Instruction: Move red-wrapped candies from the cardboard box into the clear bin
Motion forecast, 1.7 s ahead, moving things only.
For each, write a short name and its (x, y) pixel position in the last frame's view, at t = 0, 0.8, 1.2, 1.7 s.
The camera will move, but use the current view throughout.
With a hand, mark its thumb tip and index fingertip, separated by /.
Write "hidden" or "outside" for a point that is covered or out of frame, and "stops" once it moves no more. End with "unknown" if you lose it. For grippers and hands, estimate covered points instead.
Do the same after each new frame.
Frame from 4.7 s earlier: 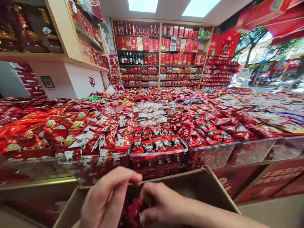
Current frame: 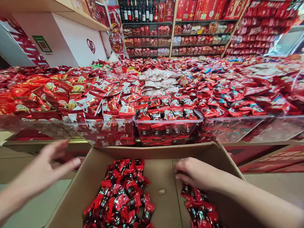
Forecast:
open cardboard box: (154, 189) (176, 180) (177, 175) (173, 166)
pile of red-and-black wrapped candies: (121, 195) (139, 182) (144, 186) (149, 171)
left hand: (74, 156)/(70, 145) (83, 221)/(92, 188) (87, 194)/(88, 176) (162, 179)/(166, 160)
right hand: (180, 176)/(179, 177) (114, 224)/(115, 210) (167, 207)/(162, 197) (161, 186)/(155, 178)

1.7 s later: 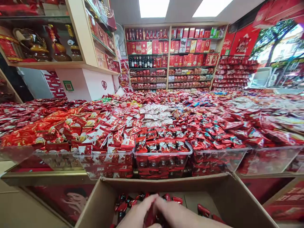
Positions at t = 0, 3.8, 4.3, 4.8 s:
pile of red-and-black wrapped candies: (147, 209) hidden hidden (157, 222)
right hand: outside/(154, 219) (145, 121)/(145, 122) unknown

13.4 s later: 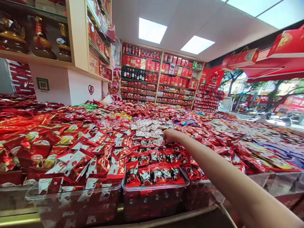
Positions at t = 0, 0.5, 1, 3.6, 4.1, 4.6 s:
right hand: (164, 141)/(166, 141) (173, 126)/(175, 127) outside (159, 142)/(159, 142) (156, 141)/(157, 140) outside

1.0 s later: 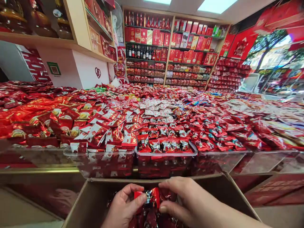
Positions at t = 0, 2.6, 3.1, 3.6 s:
right hand: (164, 202)/(159, 190) (166, 118)/(166, 118) (163, 117)/(165, 117) outside/(155, 209)

